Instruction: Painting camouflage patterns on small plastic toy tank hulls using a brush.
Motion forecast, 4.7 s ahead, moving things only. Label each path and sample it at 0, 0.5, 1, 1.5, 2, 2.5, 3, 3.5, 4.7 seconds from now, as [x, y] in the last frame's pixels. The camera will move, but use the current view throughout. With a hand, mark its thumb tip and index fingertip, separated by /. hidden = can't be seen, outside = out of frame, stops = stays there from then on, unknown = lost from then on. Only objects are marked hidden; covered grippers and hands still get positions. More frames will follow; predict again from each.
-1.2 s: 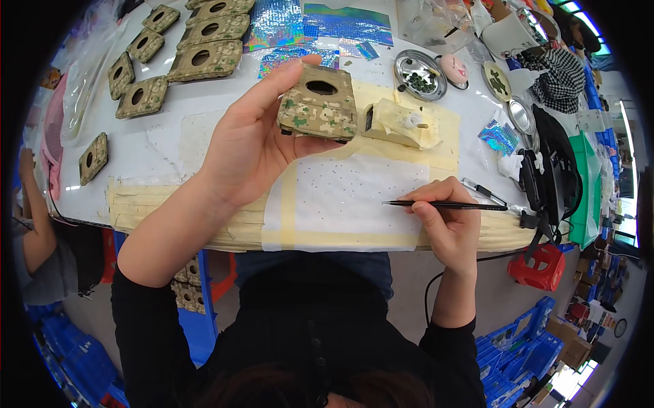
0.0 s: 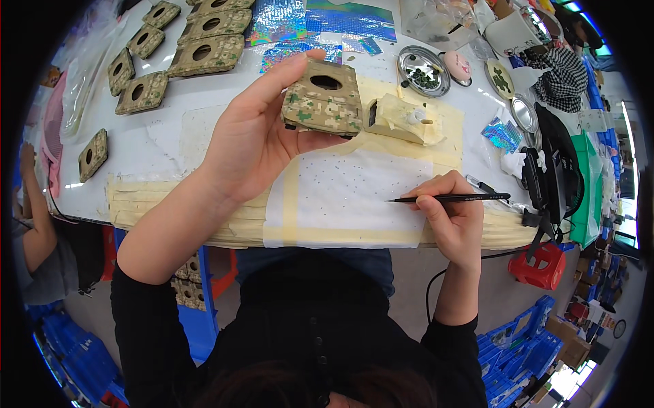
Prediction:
camouflage toy tank hull: hidden [322, 95] [323, 96] [324, 96] [324, 96] [334, 103] stops
thin black paintbrush: [451, 198] [459, 196] [450, 198] [451, 199] [458, 192] [480, 121] [465, 117] stops
right hand: [418, 199]/[421, 196] [431, 194]/[432, 194] [417, 200]/[419, 198] [418, 200]/[421, 197] [433, 188]/[435, 189] [405, 111]/[414, 105] [393, 109]/[402, 104] [389, 110]/[399, 104] [388, 113]/[400, 105]

